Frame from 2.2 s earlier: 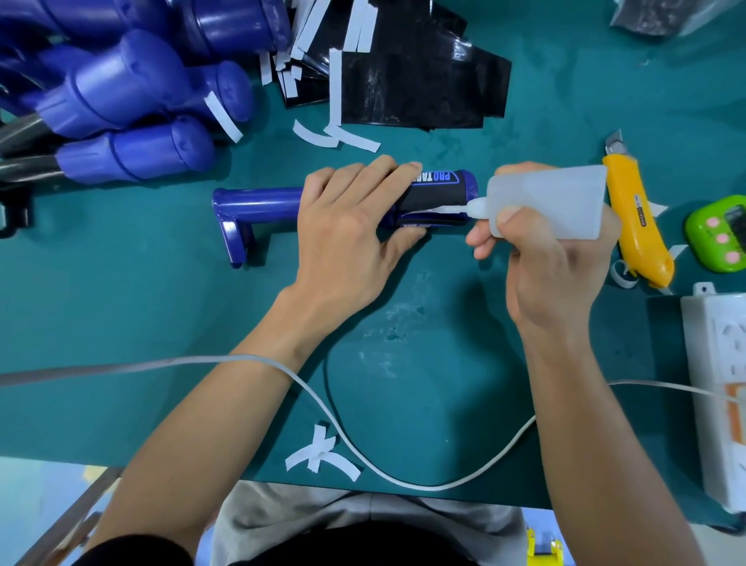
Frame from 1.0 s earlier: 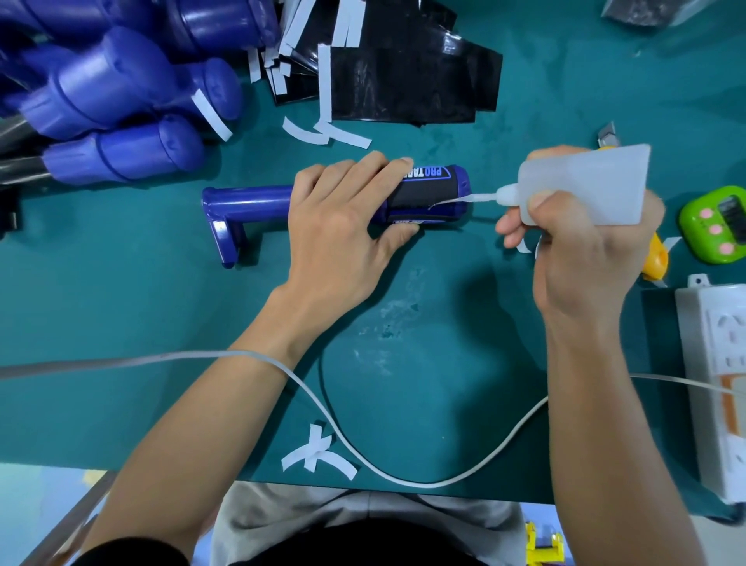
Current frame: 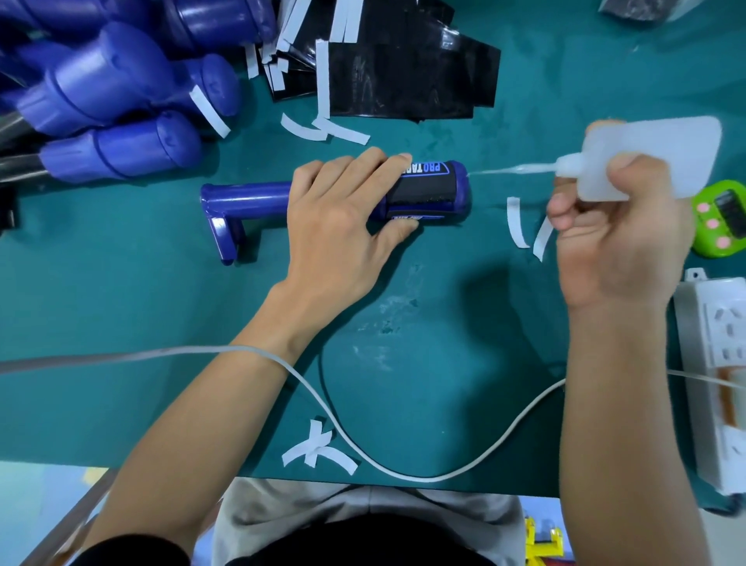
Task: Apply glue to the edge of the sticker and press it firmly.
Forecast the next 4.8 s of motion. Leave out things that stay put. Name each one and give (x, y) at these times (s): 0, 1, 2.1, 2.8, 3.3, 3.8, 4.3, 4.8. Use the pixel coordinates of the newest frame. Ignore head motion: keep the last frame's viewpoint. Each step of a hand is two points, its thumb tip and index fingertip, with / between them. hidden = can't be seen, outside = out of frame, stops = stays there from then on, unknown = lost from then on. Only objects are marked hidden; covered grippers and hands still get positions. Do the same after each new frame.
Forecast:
blue air pump with ProTaper label: (335, 196) (338, 195) (339, 200) (340, 199) (336, 210) stops
white glue bottle: (641, 160) hidden (546, 98) stops
left hand: (415, 210)/(392, 159) (418, 212)/(397, 160) (418, 207)/(397, 161) (417, 207)/(398, 163) (415, 212)/(397, 170) (413, 210)/(398, 173) (412, 210)/(397, 174) (406, 211)/(389, 167)

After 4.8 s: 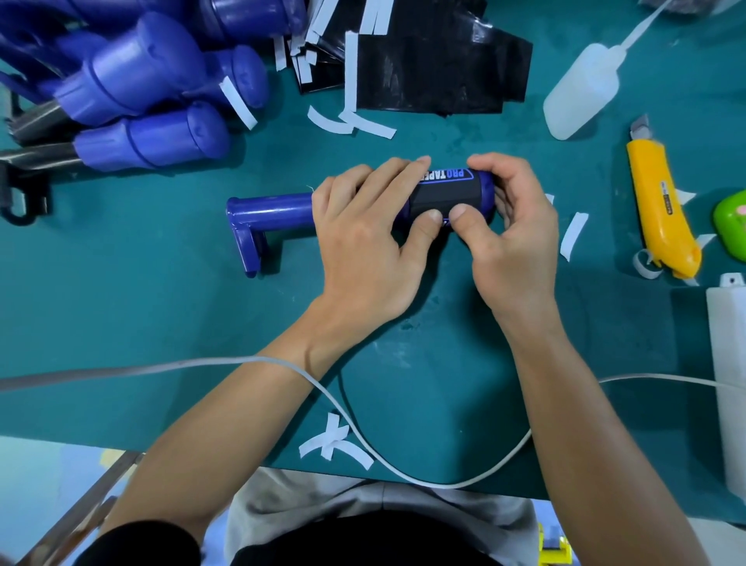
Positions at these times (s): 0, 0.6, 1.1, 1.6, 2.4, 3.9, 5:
blue air pump with ProTaper label: (361, 205) (362, 206) (363, 208) (363, 206) (365, 213) (365, 211) (468, 258)
left hand: (431, 206)/(416, 160) (408, 211)/(402, 169) (419, 207)/(407, 175) (409, 188)/(405, 169) (395, 185)/(397, 164) (407, 210)/(407, 193) (430, 210)/(432, 181)
right hand: (456, 212)/(468, 166) (459, 212)/(472, 165) (447, 205)/(469, 172) (467, 205)/(470, 171) (468, 190)/(462, 173) (470, 189)/(462, 179) (487, 170)/(468, 141)

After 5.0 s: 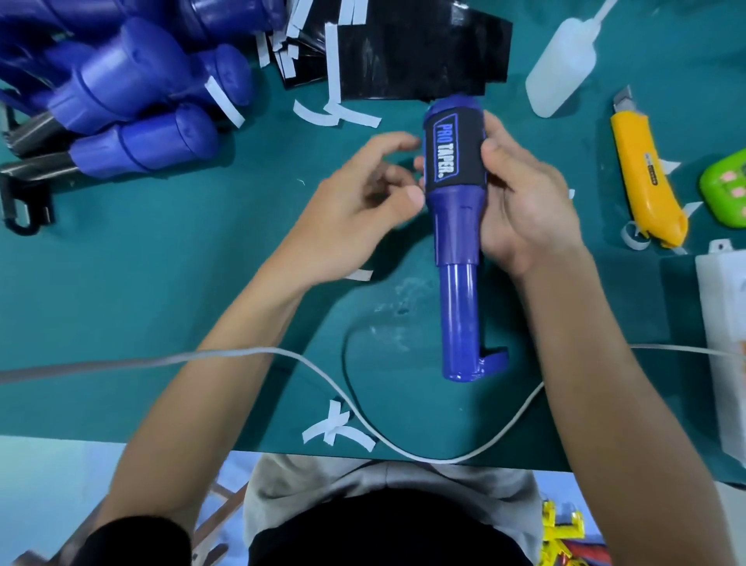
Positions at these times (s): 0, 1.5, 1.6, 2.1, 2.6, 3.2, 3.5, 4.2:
blue air pump with ProTaper label: (458, 239) (461, 259) (462, 258) (460, 257) (463, 264) (455, 265) (439, 268) (400, 275)
left hand: (416, 194)/(417, 165) (436, 174)/(425, 118) (436, 173)/(424, 116) (438, 177)/(425, 122) (442, 186)/(434, 129) (435, 188)/(423, 137) (420, 188)/(423, 143) (369, 136)/(391, 153)
right hand: (472, 151)/(452, 124) (461, 158)/(433, 132) (461, 158)/(433, 131) (477, 145)/(435, 125) (469, 139)/(434, 135) (448, 214)/(430, 133) (421, 244)/(421, 134) (370, 304)/(422, 280)

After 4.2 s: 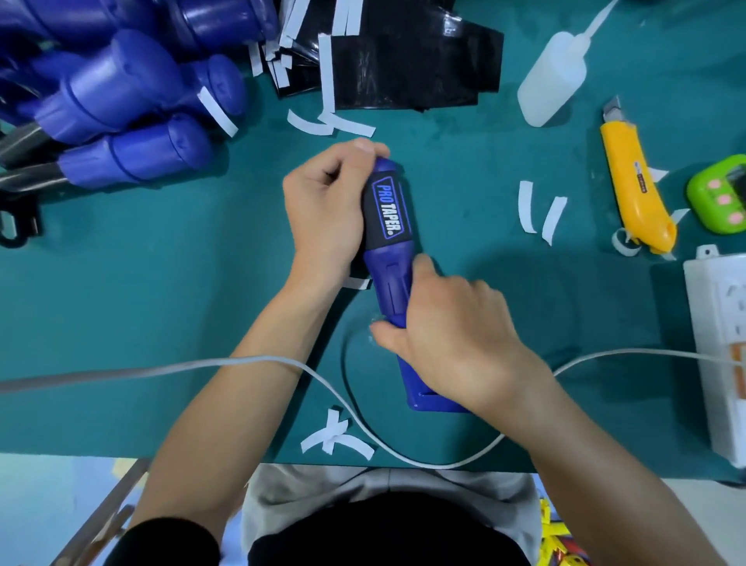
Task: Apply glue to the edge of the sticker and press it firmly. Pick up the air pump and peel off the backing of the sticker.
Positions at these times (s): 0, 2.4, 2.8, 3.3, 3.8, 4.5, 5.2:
blue air pump with black shaft: (66, 113) (66, 113) outside outside (316, 170) (447, 208) (426, 186)
black sticker with white backing strip: (401, 72) (401, 72) (401, 72) (401, 72) (401, 72) (401, 72) (395, 90)
left hand: (366, 150)/(387, 167) (425, 177)/(438, 168) (83, 183)/(41, 131) (67, 137)/(31, 123) (363, 180)/(389, 164) (366, 237)/(366, 156) (359, 212)/(349, 148)
right hand: (368, 317)/(419, 293) (555, 140)/(511, 117) (168, 124)/(149, 32) (183, 121)/(155, 18) (356, 85)/(380, 25) (406, 179)/(404, 126) (422, 105)/(404, 101)

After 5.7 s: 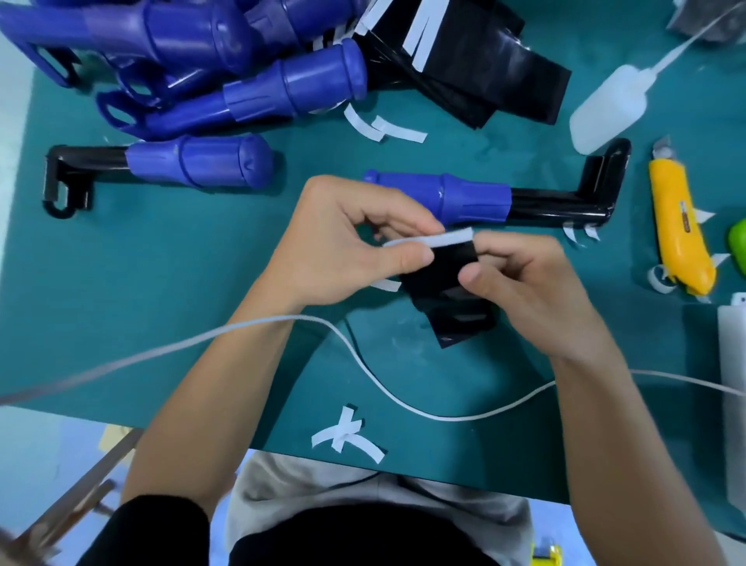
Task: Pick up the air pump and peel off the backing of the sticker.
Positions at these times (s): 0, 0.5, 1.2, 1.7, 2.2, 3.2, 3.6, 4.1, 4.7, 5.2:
black sticker with white backing strip: (449, 284) (453, 294) (462, 307) (453, 309) (459, 310) (465, 273) (456, 296) (465, 300) (464, 303) (461, 305)
left hand: (422, 245)/(428, 212) (466, 247)/(456, 243) (457, 240)/(453, 244) (443, 231)/(445, 243) (450, 226)/(454, 234) (440, 238)/(449, 235) (452, 248)/(455, 240) (458, 250)/(466, 243) (456, 250)/(458, 243) (451, 257)/(455, 250)
right hand: (453, 258)/(449, 273) (476, 243)/(469, 222) (478, 241)/(472, 251) (461, 246)/(457, 241) (460, 245)/(462, 255) (507, 209)/(513, 223) (472, 233)/(464, 229) (472, 236)/(472, 237) stops

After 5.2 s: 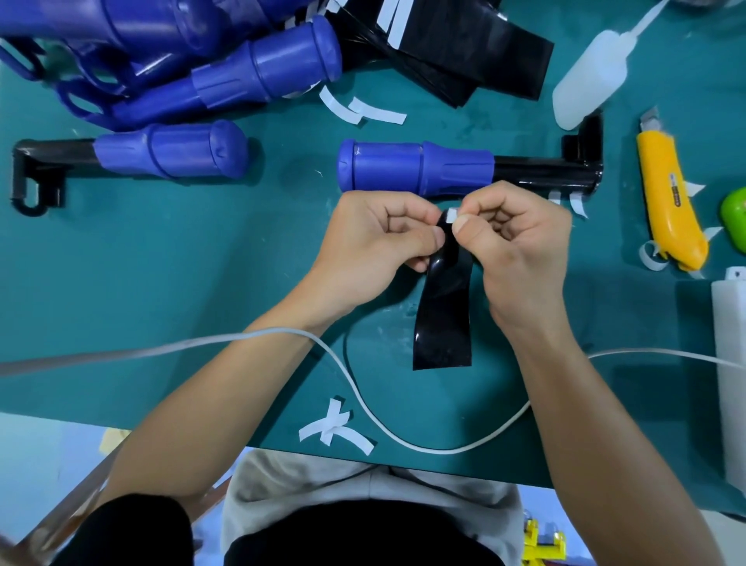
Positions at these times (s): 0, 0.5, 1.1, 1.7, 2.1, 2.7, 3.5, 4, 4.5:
black sticker with white backing strip: (445, 292) (447, 292) (451, 290) (451, 296) (446, 301) (439, 303) (440, 300) (438, 309) (431, 306)
left hand: (433, 243)/(436, 234) (435, 243)/(438, 239) (444, 233)/(445, 234) (433, 223)/(434, 225) (426, 223)/(427, 230) (428, 239)/(429, 243) (435, 237)/(437, 240) (427, 243)/(427, 247) (428, 258)/(429, 258)
right hand: (453, 221)/(454, 223) (455, 224)/(458, 229) (452, 222)/(457, 229) (450, 226)/(450, 227) (452, 235)/(451, 243) (448, 235)/(442, 248) (453, 239)/(447, 238) (458, 243)/(457, 260) (461, 239)/(455, 263)

